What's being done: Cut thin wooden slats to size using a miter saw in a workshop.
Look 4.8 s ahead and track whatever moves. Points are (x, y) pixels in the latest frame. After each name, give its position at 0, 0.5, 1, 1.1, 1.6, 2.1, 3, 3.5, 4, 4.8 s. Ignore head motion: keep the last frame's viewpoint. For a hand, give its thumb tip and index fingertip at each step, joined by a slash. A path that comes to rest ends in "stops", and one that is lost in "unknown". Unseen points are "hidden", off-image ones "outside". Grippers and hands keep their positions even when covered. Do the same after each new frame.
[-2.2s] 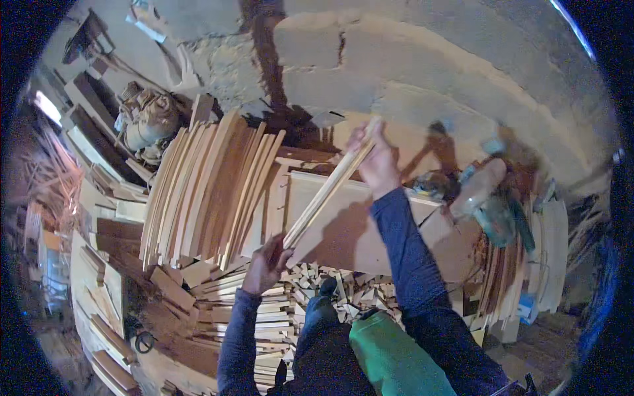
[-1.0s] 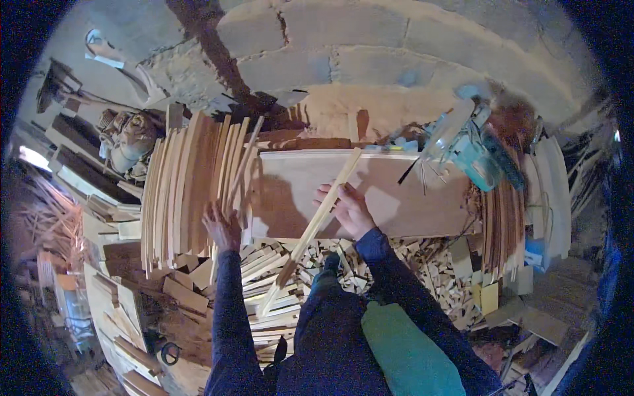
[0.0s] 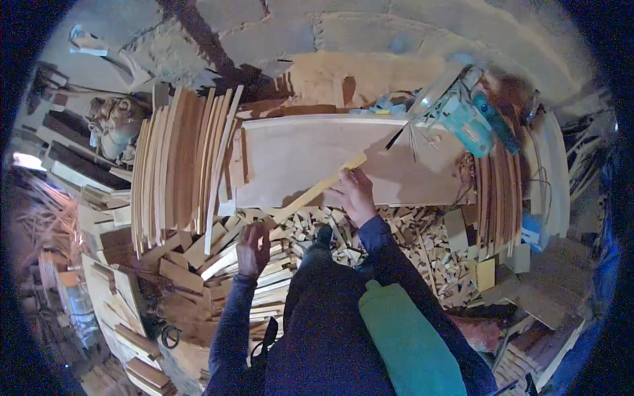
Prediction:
bunch of thin wooden slats: (287, 211) (304, 195) (341, 149) (327, 154) (322, 141) (316, 133) (327, 127) (300, 112) (339, 137) (327, 128)
left hand: (264, 234)/(264, 228) (283, 208)/(284, 197) (327, 157)/(329, 145) (322, 161)/(323, 147) (311, 143)/(312, 131) (294, 140)/(294, 128) (301, 140)/(292, 123) (242, 143)/(247, 137) (290, 135)/(300, 135) (254, 132)/(259, 136)
right hand: (341, 174)/(341, 167) (375, 174)/(396, 166) (422, 157)/(419, 151) (416, 158)/(421, 154) (402, 150)/(410, 150) (395, 139)/(395, 141) (401, 139)/(399, 134) (403, 127)/(392, 120) (421, 153)/(420, 146) (401, 141)/(406, 134)

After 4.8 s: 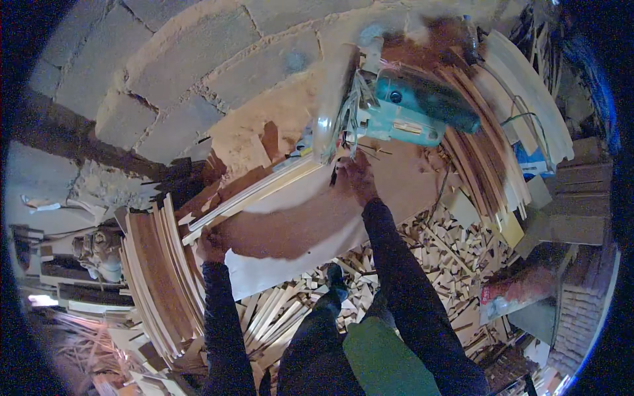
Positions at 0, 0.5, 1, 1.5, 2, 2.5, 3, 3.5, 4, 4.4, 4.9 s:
bunch of thin wooden slats: (263, 193) (252, 195) (257, 194) (256, 195) (260, 195) (259, 196) (250, 194) (256, 195) (256, 192) (251, 193) (250, 196)
left hand: (204, 228)/(210, 229) (199, 229)/(204, 231) (204, 225)/(207, 230) (255, 209)/(237, 197) (289, 186)/(281, 168) (294, 180)/(294, 171) (278, 183)/(281, 167) (291, 166)/(292, 156) (291, 179)/(297, 168) (289, 178)/(293, 169) (291, 176)/(289, 161)
right hand: (342, 164)/(344, 153) (335, 164)/(338, 154) (341, 166)/(347, 156) (331, 167)/(340, 155) (337, 172)/(345, 155) (340, 168)/(347, 153) (331, 165)/(333, 153) (337, 163)/(338, 152) (335, 170)/(340, 156) (332, 162)/(338, 153) (402, 207)/(407, 191)

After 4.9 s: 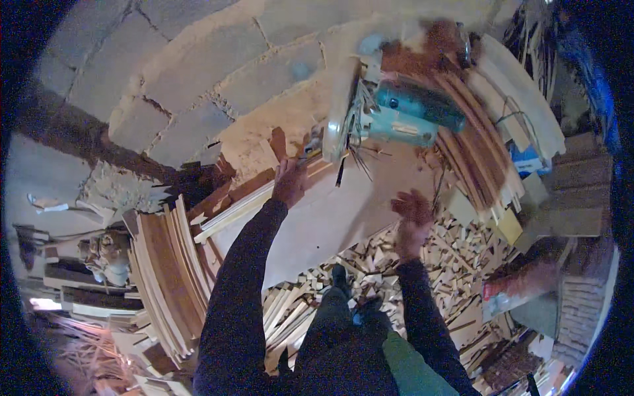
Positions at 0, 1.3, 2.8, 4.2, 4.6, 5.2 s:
teal miter saw: (386, 111) (391, 109) (385, 148) (373, 129) (397, 131) (390, 126)
bunch of thin wooden slats: (267, 194) (278, 190) (276, 186) (275, 192) (286, 191) (279, 201)
left hand: (306, 176)/(305, 161) (319, 178)/(316, 169) (315, 169)/(316, 163) (232, 236)/(239, 237) (241, 210)/(248, 207) (236, 233)/(224, 217)
right hand: (410, 202)/(414, 189) (403, 109)/(405, 84) (376, 182)/(402, 164) (420, 119)/(399, 87) (435, 134)/(422, 102) (421, 132)/(418, 102)

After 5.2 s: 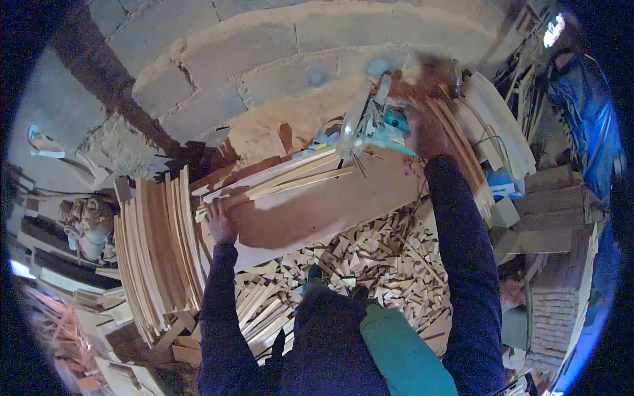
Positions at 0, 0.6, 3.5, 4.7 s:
bunch of thin wooden slats: (272, 188) (283, 202) hidden hidden
left hand: (226, 216)/(218, 197) (239, 220)/(237, 208) (246, 303)/(243, 297) (255, 302)/(248, 297)
right hand: (406, 135)/(406, 112) (402, 130)/(401, 110) (284, 173)/(269, 164) (285, 186)/(278, 173)

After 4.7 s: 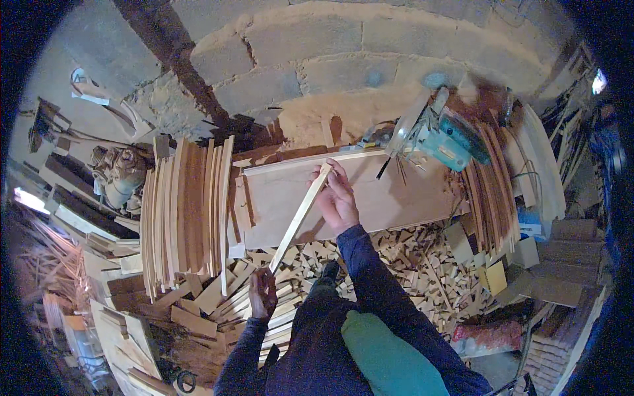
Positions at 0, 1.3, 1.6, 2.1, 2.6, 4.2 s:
bunch of thin wooden slats: (296, 224) (273, 242) (278, 239) (281, 229) (287, 214) (322, 184)
left hand: (272, 279)/(267, 273) (243, 267)/(242, 259) (262, 254)/(259, 246) (262, 241)/(266, 232) (286, 218)/(288, 210) (338, 194)/(340, 180)
right hand: (335, 174)/(330, 160) (333, 199)/(344, 194) (337, 202)/(348, 197) (342, 198)/(352, 196) (369, 195)/(377, 195) (401, 190)/(410, 190)

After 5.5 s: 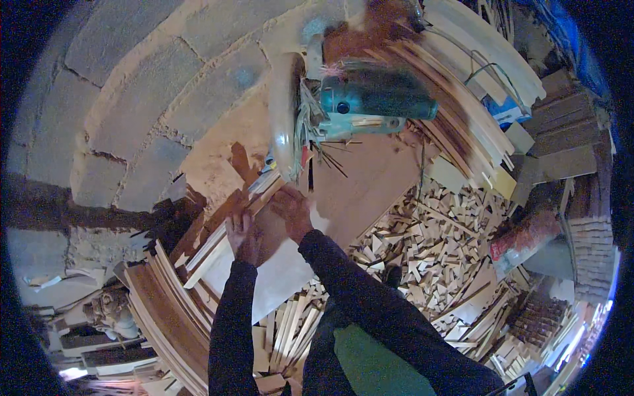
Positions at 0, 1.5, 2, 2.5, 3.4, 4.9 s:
bunch of thin wooden slats: (243, 220) (256, 204) (248, 217) (237, 214) (250, 209) (245, 217)
left hand: (259, 230)/(250, 217) (245, 244)/(243, 242) (206, 265)/(211, 256) (189, 268)/(196, 271) (250, 230)/(243, 218) (279, 192)/(274, 184)
right hand: (281, 197)/(277, 188) (344, 172)/(349, 161) (335, 164)/(335, 153) (312, 160)/(308, 147) (321, 168)/(324, 150) (401, 258)/(399, 256)

